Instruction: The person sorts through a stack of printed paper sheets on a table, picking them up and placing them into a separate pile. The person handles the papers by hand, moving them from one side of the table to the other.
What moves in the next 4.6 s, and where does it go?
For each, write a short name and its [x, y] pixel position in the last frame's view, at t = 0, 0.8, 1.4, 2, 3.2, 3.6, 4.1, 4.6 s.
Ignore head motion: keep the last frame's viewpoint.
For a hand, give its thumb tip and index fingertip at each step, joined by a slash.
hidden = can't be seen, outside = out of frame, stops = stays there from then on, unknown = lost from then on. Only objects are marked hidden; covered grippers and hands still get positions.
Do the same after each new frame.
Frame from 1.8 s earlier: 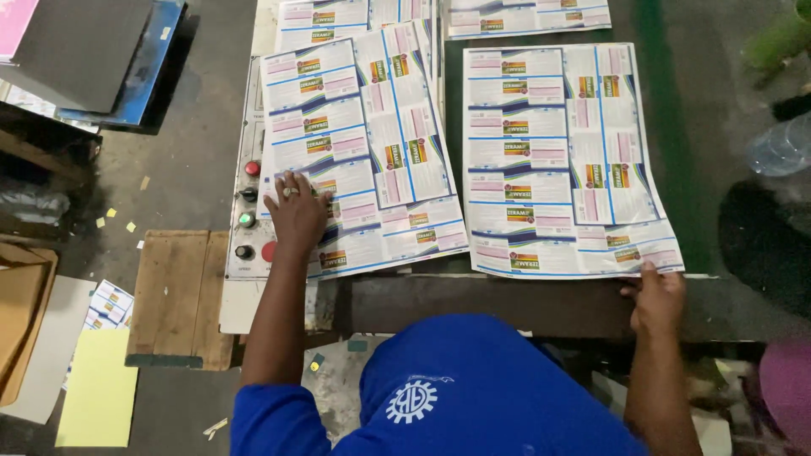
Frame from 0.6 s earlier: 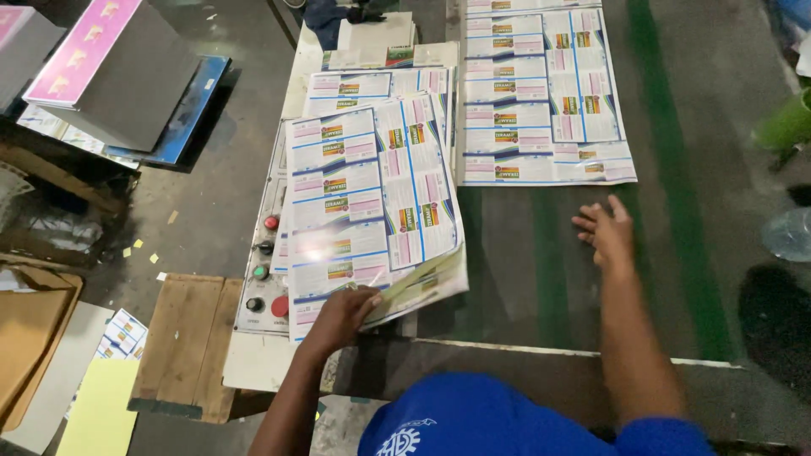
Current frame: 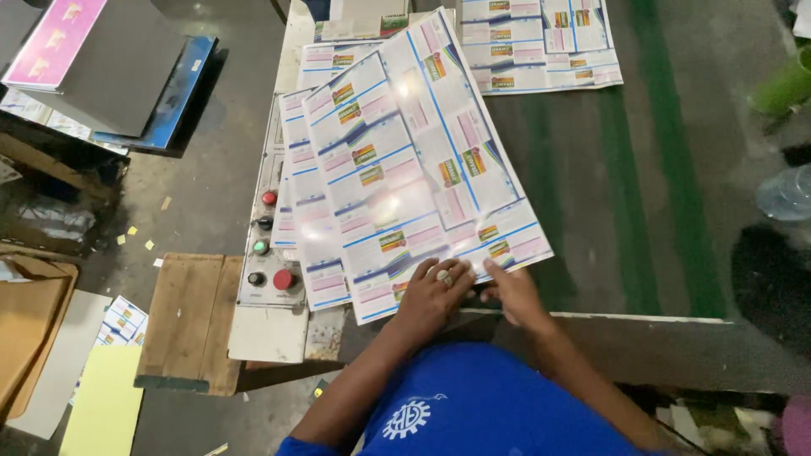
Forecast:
printed label sheet: [418, 171] [551, 137] [538, 47] [538, 47] hidden hidden hidden hidden
printed label sheet: [308, 215] [361, 174] [392, 171] [548, 183] [538, 73] [538, 73] [538, 73] hidden
printed label sheet: [332, 61] [332, 61] [332, 61] [332, 61] [368, 148] [439, 178] [559, 185] [547, 138]
printed label sheet: hidden hidden hidden hidden hidden [322, 147] [322, 147] [369, 144]
left hand: [459, 300]/[470, 273] [354, 256]/[352, 251] [427, 274]/[432, 263] [409, 253]/[401, 216] [405, 226]/[405, 221] [476, 276]/[476, 258] [392, 250]/[392, 228] [383, 226]/[378, 224]
right hand: [484, 266]/[477, 259] [597, 219]/[596, 212] [505, 254]/[502, 239] [604, 279]/[604, 274] [543, 245]/[538, 230] [530, 261]/[523, 257] [644, 288]/[638, 280] [621, 223]/[617, 220]

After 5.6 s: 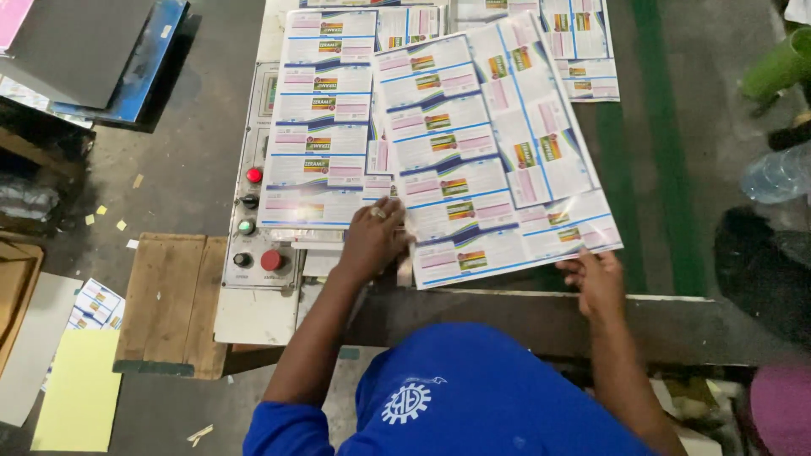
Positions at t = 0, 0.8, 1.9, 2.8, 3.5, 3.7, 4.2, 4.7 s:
printed label sheet: [488, 152] [542, 133] [510, 44] [510, 44] hidden hidden hidden hidden
printed label sheet: [327, 114] [356, 118] [483, 161] [538, 137] [555, 53] stops
printed label sheet: hidden hidden [321, 126] [351, 128] [409, 169] [440, 167] [568, 186] [556, 144]
printed label sheet: hidden hidden hidden hidden [307, 157] [307, 157] [370, 125] [378, 136]
left hand: [410, 238]/[402, 210] [376, 212]/[374, 210] [407, 241]/[404, 218] [378, 221]/[376, 225] [474, 276]/[477, 256] [451, 262]/[453, 245] [374, 229]/[381, 211] [379, 242]/[376, 235]
right hand: [581, 249]/[577, 242] [602, 230]/[600, 224] [578, 249]/[575, 247] [600, 225]/[596, 220] [488, 255]/[478, 251] [535, 247]/[531, 238] [649, 276]/[651, 268] [611, 224]/[611, 220]

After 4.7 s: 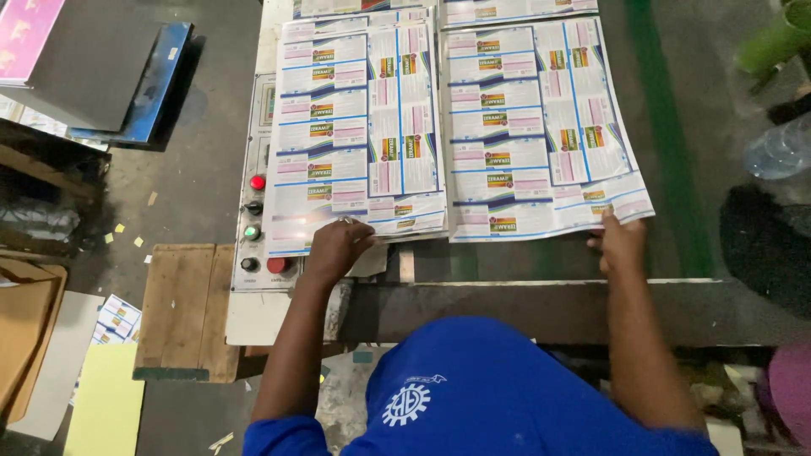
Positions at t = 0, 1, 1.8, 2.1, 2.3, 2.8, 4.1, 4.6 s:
printed label sheet: [539, 130] [383, 27] [383, 27] [383, 27] [383, 27] hidden hidden hidden
printed label sheet: [359, 133] [446, 184] [464, 161] [413, 115] [413, 115] [413, 115] hidden hidden
printed label sheet: hidden [314, 166] [306, 155] [267, 161] [283, 176] [401, 190] [644, 223] [644, 223]
printed label sheet: hidden hidden hidden hidden [261, 46] [261, 46] [431, 216] [531, 282]
left hand: [374, 240]/[370, 233] [423, 260]/[430, 241] [349, 236]/[351, 231] [342, 239]/[340, 231] [375, 264]/[374, 255] [385, 244]/[388, 230] [446, 279]/[451, 270] [503, 325]/[504, 304]
right hand: [606, 208]/[606, 205] [558, 252]/[556, 243] [598, 232]/[595, 226] [568, 238]/[579, 229] [480, 272]/[483, 256] [525, 270]/[524, 265] [594, 274]/[603, 249] [584, 298]/[580, 288]

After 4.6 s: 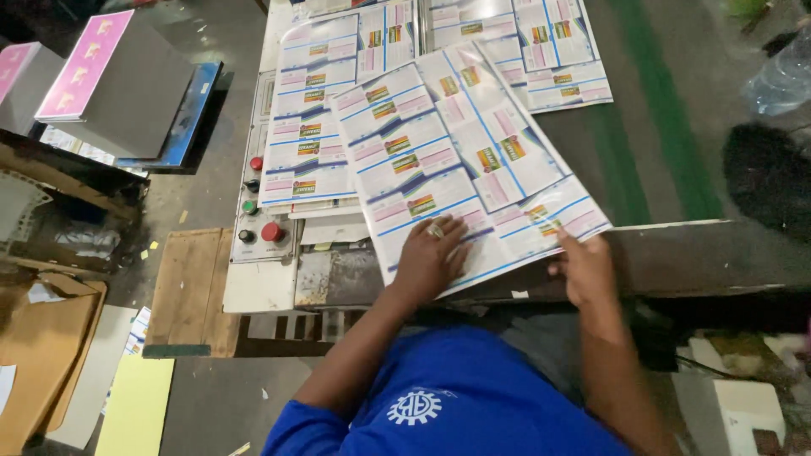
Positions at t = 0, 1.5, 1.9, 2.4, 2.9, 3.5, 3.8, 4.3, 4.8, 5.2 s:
printed label sheet: [459, 167] outside outside outside outside outside hidden hidden hidden hidden
printed label sheet: [317, 108] [327, 105] [383, 126] [519, 123] [511, 97] [498, 2] [498, 2] [498, 2] [498, 2] hidden
printed label sheet: hidden hidden [290, 95] [290, 95] [335, 81] [332, 73] [397, 80] [510, 111] [535, 117] [515, 69]
printed label sheet: hidden hidden hidden hidden hidden hidden [299, 4] [299, 4] [334, 43] [340, 51]
left hand: [468, 251]/[467, 229] [378, 184]/[376, 176] [472, 236]/[472, 215] [398, 199]/[374, 165] [379, 186]/[373, 172] [365, 165]/[368, 157] [468, 233]/[473, 208] [393, 188]/[372, 153] [365, 182]/[362, 176] [359, 165]/[359, 165]
right hand: [561, 232]/[557, 225] [572, 176]/[577, 161] [487, 219]/[476, 217] [639, 230]/[638, 219] [631, 207]/[629, 200] [595, 210]/[604, 194] [496, 238]/[492, 219] [619, 232]/[616, 223] [642, 246]/[639, 233] [605, 170]/[605, 166]

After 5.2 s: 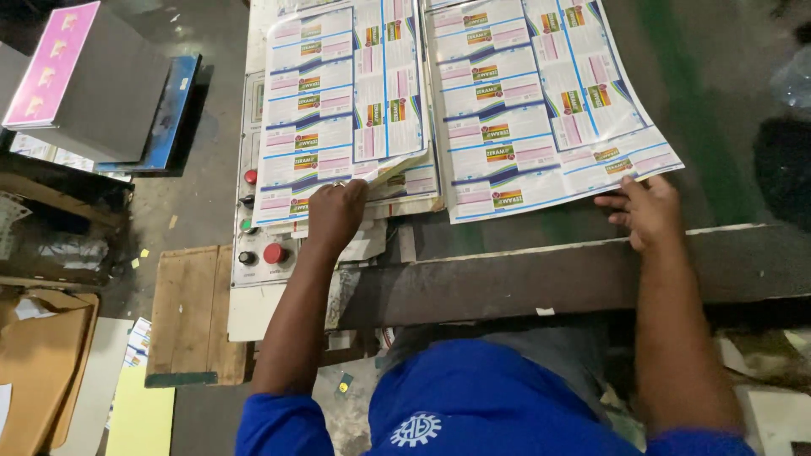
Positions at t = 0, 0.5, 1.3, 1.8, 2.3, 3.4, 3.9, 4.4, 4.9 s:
printed label sheet: [539, 101] [516, 26] [516, 26] hidden hidden hidden hidden hidden hidden
printed label sheet: [342, 108] [361, 125] [574, 161] [549, 113] [530, 65] [530, 65] hidden hidden hidden
printed label sheet: hidden hidden [346, 111] [343, 118] [358, 133] [573, 160] [540, 101] [542, 36] [542, 36]
printed label sheet: hidden hidden hidden hidden hidden [343, 114] [348, 126] [389, 116] [500, 156]
left hand: [363, 189]/[363, 189] [415, 205]/[421, 192] [383, 214]/[375, 190] [372, 201]/[365, 202] [409, 207]/[405, 201] [343, 205]/[340, 201] [346, 207]/[345, 206] [423, 241]/[430, 216] [417, 245]/[412, 217]
right hand: [626, 181]/[625, 175] [530, 244]/[523, 227] [688, 259]/[684, 248] [631, 197]/[628, 186] [547, 230]/[543, 212] [686, 263]/[688, 250] [631, 184]/[629, 177] [509, 241]/[504, 215] [607, 239]/[605, 228]

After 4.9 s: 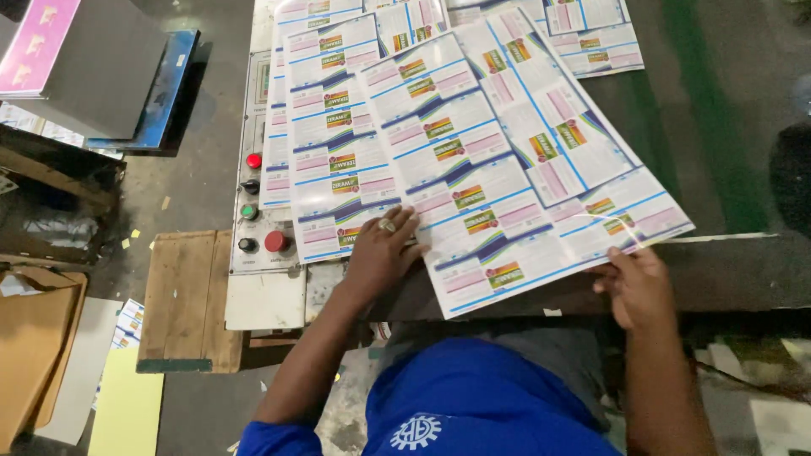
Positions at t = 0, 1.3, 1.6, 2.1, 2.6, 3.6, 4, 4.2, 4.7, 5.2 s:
printed label sheet: [513, 165] [560, 65] [560, 65] [560, 65] [560, 65] hidden hidden hidden hidden hidden
printed label sheet: [340, 146] [378, 151] [443, 158] [577, 172] [575, 149] [573, 45] [573, 45] [573, 45] hidden hidden
printed label sheet: hidden hidden [301, 103] [301, 103] [350, 102] [419, 143] [500, 160] [561, 163] [567, 143] [549, 78]
printed label sheet: hidden hidden hidden hidden hidden [302, 116] [302, 116] [302, 116] [352, 103] [340, 106]
left hand: [420, 248]/[417, 219] [397, 250]/[402, 235] [478, 279]/[478, 254] [374, 216]/[374, 181] [355, 191]/[368, 171] [461, 251]/[472, 230] [408, 207]/[408, 191] [384, 212]/[373, 174] [361, 194]/[366, 183] [351, 189]/[354, 180]
right hand: [611, 251]/[610, 240] [577, 220]/[581, 200] [531, 249]/[522, 241] [676, 277]/[676, 265] [650, 258]/[646, 249] [522, 245]/[513, 230] [607, 247]/[604, 239] [664, 266]/[661, 254] [656, 245]/[654, 231] [633, 184]/[648, 170]

